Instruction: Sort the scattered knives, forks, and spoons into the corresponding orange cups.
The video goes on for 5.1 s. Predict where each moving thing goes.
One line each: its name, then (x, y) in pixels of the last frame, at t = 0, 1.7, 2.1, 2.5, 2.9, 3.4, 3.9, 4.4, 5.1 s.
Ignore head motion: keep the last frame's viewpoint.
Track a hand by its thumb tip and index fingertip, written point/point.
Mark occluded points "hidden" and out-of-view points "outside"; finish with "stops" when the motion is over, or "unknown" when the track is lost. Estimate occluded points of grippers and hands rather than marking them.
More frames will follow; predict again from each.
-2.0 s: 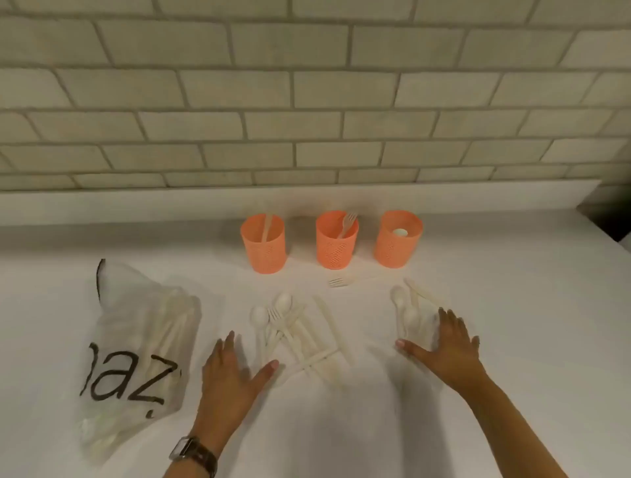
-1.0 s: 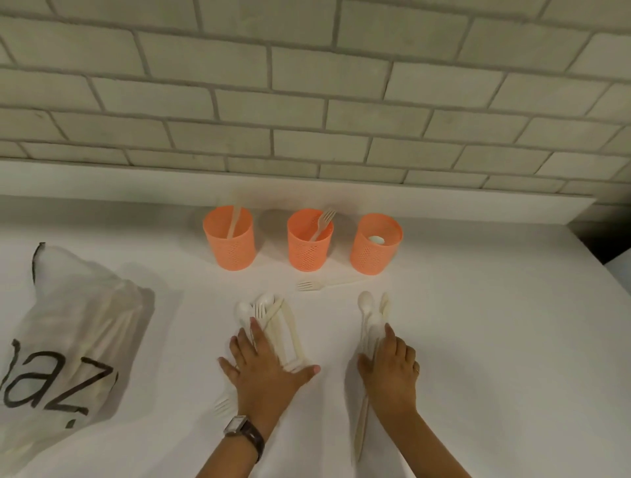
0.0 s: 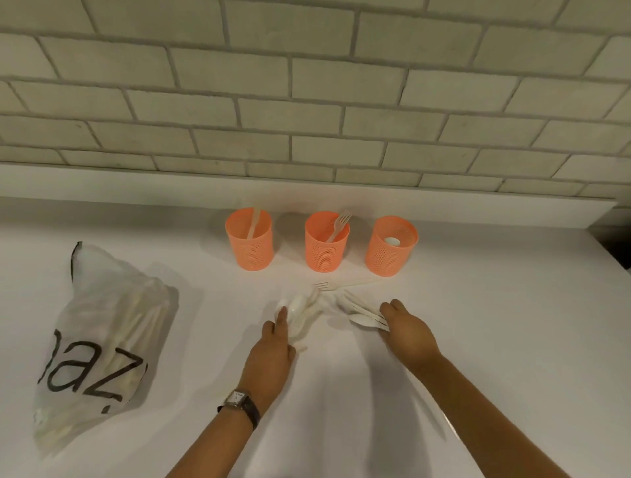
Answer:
bunch of white plastic cutlery: (298, 317) (273, 309) (324, 282) hidden hidden hidden hidden hidden hidden
bunch of white plastic cutlery: (365, 312) (384, 354) (346, 288) (348, 265) (360, 276) (372, 281) (386, 290) (431, 312) (462, 348)
white plastic knife: hidden hidden hidden hidden (329, 225) (327, 238) (323, 254) (265, 276) (304, 406)
white plastic fork: hidden hidden hidden hidden hidden hidden (326, 429) (326, 429) (342, 416)
white plastic spoon: hidden hidden hidden hidden hidden hidden (374, 289) (417, 307) (450, 339)
left hand: (290, 340)/(282, 301) (283, 300)/(286, 303) (334, 280)/(335, 268) (338, 270)/(350, 281) (338, 285)/(340, 273) (351, 300)/(318, 247) (324, 261)/(327, 263) (277, 260)/(292, 269) (322, 429)/(315, 411)
right hand: (383, 323)/(384, 318) (347, 359)/(348, 374) (314, 290)/(319, 282) unknown

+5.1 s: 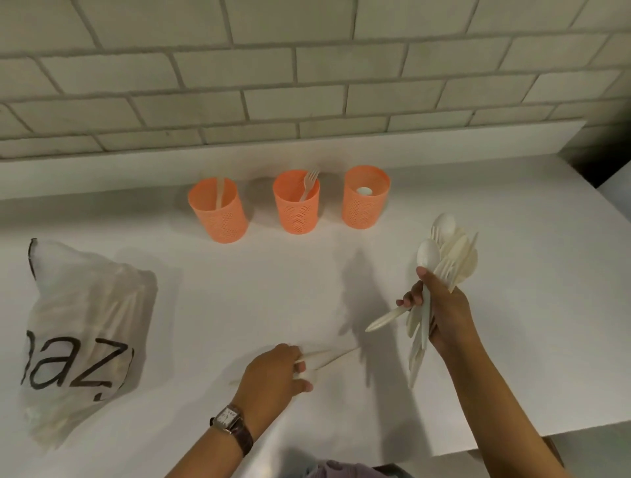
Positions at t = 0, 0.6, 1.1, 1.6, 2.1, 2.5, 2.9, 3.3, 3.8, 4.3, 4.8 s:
bunch of white plastic cutlery: (439, 281) (398, 259) (344, 238) (365, 239) (359, 234) (346, 228) (340, 225) (364, 228) (421, 227) (405, 225) (370, 221)
white plastic knife: (296, 359) (229, 260) (154, 183) (245, 131) (198, 140) (219, 190) stops
white plastic fork: (330, 362) (257, 289) (212, 194) (281, 165) (287, 180) stops
white plastic spoon: (427, 274) (389, 255) (336, 243) (354, 238) (349, 236) (336, 231) (327, 227) (326, 217) (352, 159) (378, 185) (378, 185)
white plastic fork: hidden hidden hidden hidden hidden hidden hidden hidden hidden (398, 211) (330, 198)
left hand: (316, 376)/(307, 361) (242, 263)/(246, 267) (184, 169)/(188, 171) (267, 133)/(265, 134) (192, 137)/(198, 127) (212, 175)/(211, 178) (294, 207)/(294, 214) (316, 200)/(320, 212) (344, 143)/(347, 152) (405, 221)/(388, 225) (324, 185)/(322, 181)
right hand: (414, 270)/(416, 283) (375, 252)/(377, 263) (320, 243)/(325, 246) (339, 237)/(341, 240) (336, 232)/(337, 233) (322, 228)/(324, 228) (306, 229)/(313, 228) (335, 227)/(335, 239) (400, 224)/(389, 229) (372, 239)/(376, 232) (349, 221)/(348, 231)

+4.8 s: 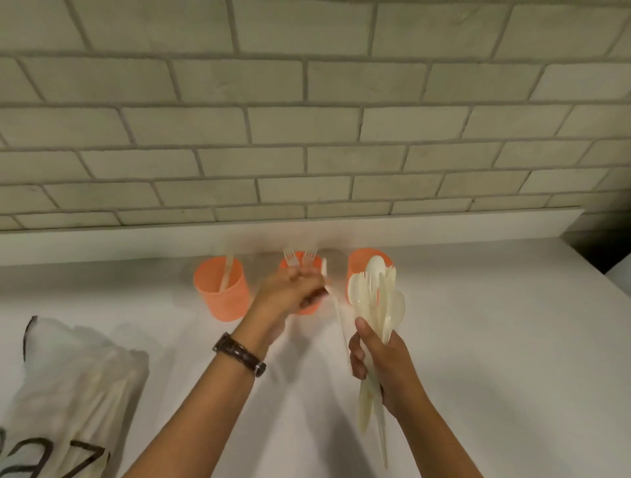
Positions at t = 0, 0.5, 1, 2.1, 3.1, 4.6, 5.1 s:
bunch of white plastic cutlery: (375, 320) (387, 322) (385, 328) (344, 319) (347, 321) (421, 322) (390, 310)
white plastic fork: (333, 301) (293, 267) (292, 264) hidden hidden hidden hidden
white plastic knife: hidden hidden (367, 319) (207, 243) (191, 259) (192, 283) (192, 283)
white plastic spoon: hidden hidden hidden (326, 309) (329, 311) (373, 254) hidden
white plastic fork: hidden hidden hidden hidden hidden (414, 382) (370, 362)
left hand: (329, 281)/(326, 277) (298, 253)/(286, 248) (367, 301)/(358, 292) (191, 257)/(193, 249) (210, 258)/(202, 267) (368, 252)/(358, 245) (374, 336)/(368, 337)
right hand: (353, 319)/(351, 328) (363, 320)/(363, 326) (354, 328)/(360, 341) (325, 315)/(321, 328) (328, 318)/(323, 328) (403, 313)/(396, 330) (373, 304)/(361, 317)

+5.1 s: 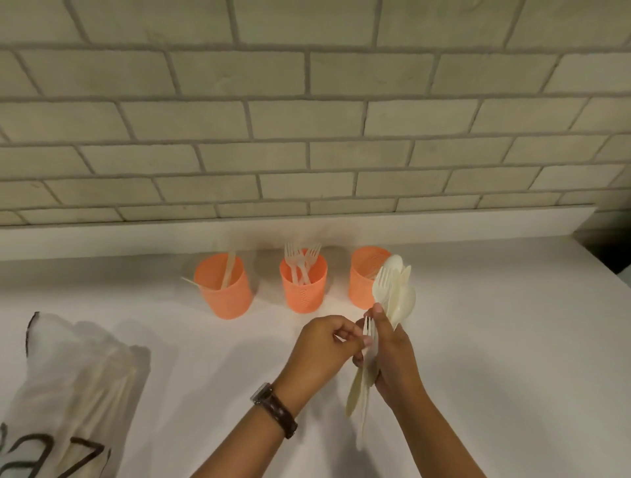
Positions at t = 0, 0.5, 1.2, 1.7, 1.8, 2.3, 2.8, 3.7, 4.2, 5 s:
bunch of white plastic cutlery: (388, 310) (378, 308) (367, 312) (372, 313) (369, 311) (352, 318) (372, 317) (353, 309) (356, 314) (338, 318)
white plastic fork: (368, 365) (285, 246) hidden hidden hidden hidden hidden hidden hidden hidden
white plastic fork: (383, 291) (369, 296) (321, 276) (287, 261) (287, 261) hidden hidden hidden hidden hidden
white plastic knife: hidden hidden hidden hidden hidden (345, 311) (259, 263) (189, 279) stops
white plastic knife: hidden hidden hidden hidden hidden hidden hidden (320, 354) (190, 254) (205, 271)
white plastic spoon: hidden hidden hidden hidden hidden (335, 279) (360, 283) (346, 275) (345, 285) (317, 292)
left hand: (372, 338)/(366, 339) (273, 226)/(271, 227) (310, 252)/(307, 250) (281, 253)/(265, 244) (291, 258)/(278, 250) (355, 304)/(342, 307) (242, 237)/(239, 246) (335, 345)/(332, 345) (191, 245)/(187, 254) (335, 292)/(306, 258)
right hand: (371, 305)/(359, 317) (364, 311)/(352, 328) (352, 311)/(339, 329) (350, 317)/(349, 332) (338, 328)/(347, 332) (327, 329)/(327, 329) (358, 313)/(343, 324) (337, 307)/(318, 313) (340, 318)/(326, 330) (319, 334)/(308, 342)

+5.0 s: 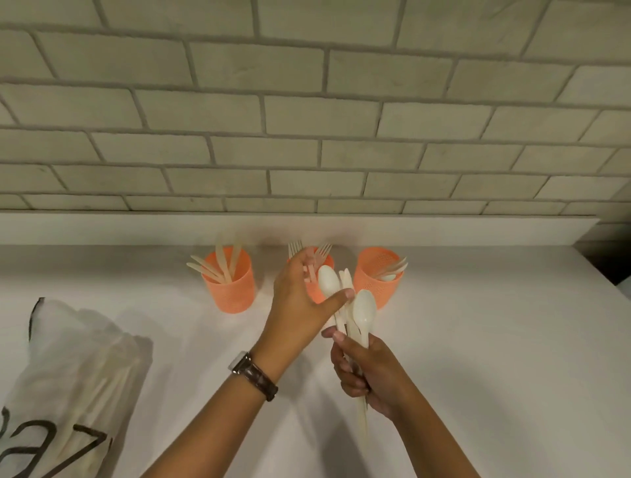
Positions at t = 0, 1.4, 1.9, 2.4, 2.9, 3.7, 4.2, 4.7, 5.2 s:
bunch of white plastic cutlery: (352, 317) (342, 297) (372, 303) (370, 296) (380, 302) (368, 305) (381, 306) (388, 306) (367, 312)
white plastic spoon: (332, 291) (391, 268) hidden hidden hidden hidden hidden hidden hidden
white plastic knives: hidden (297, 306) (256, 234) (338, 295) (348, 296) (322, 300) (231, 227) (230, 255) (236, 261)
white plastic spoon: hidden (347, 288) (380, 295) (381, 293) (391, 296) (373, 301) (386, 304) (393, 306) (369, 311)
left hand: (352, 291)/(323, 256) (285, 259)/(285, 249) (232, 232)/(224, 226) (315, 343)/(327, 320) (338, 390)/(338, 371) (331, 309)/(341, 309) (237, 238)/(250, 234) (234, 254)/(225, 242) (311, 278)/(316, 270)
right hand: (333, 332)/(321, 339) (307, 315)/(303, 319) (336, 308)/(337, 312) (336, 292)/(342, 303) (348, 289)/(342, 294) (325, 322)/(328, 321) (339, 311)/(346, 321) (349, 308)/(350, 316) (365, 310)/(352, 323)

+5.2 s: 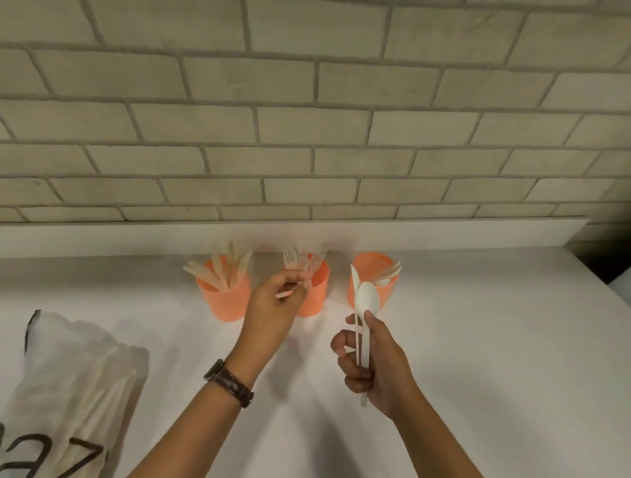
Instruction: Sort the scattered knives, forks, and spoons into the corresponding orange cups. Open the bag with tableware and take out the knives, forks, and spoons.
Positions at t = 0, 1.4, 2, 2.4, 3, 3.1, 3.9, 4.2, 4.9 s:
translucent zip bag of cutlery: (69, 399) (69, 399) (69, 399) (69, 399) (60, 427) (50, 432) outside outside outside
white plastic spoon: (366, 315) (420, 226) (395, 254) stops
left hand: (307, 283)/(312, 275) (363, 254)/(368, 242) (231, 349)/(241, 336) outside outside/(21, 426) outside/(5, 416) outside outside outside
right hand: (361, 314)/(348, 327) (425, 220)/(441, 207) (346, 296)/(343, 288) (191, 395)/(181, 398) (64, 446)/(40, 457) (66, 447)/(41, 457) (29, 356)/outside (31, 348)/(15, 345) outside

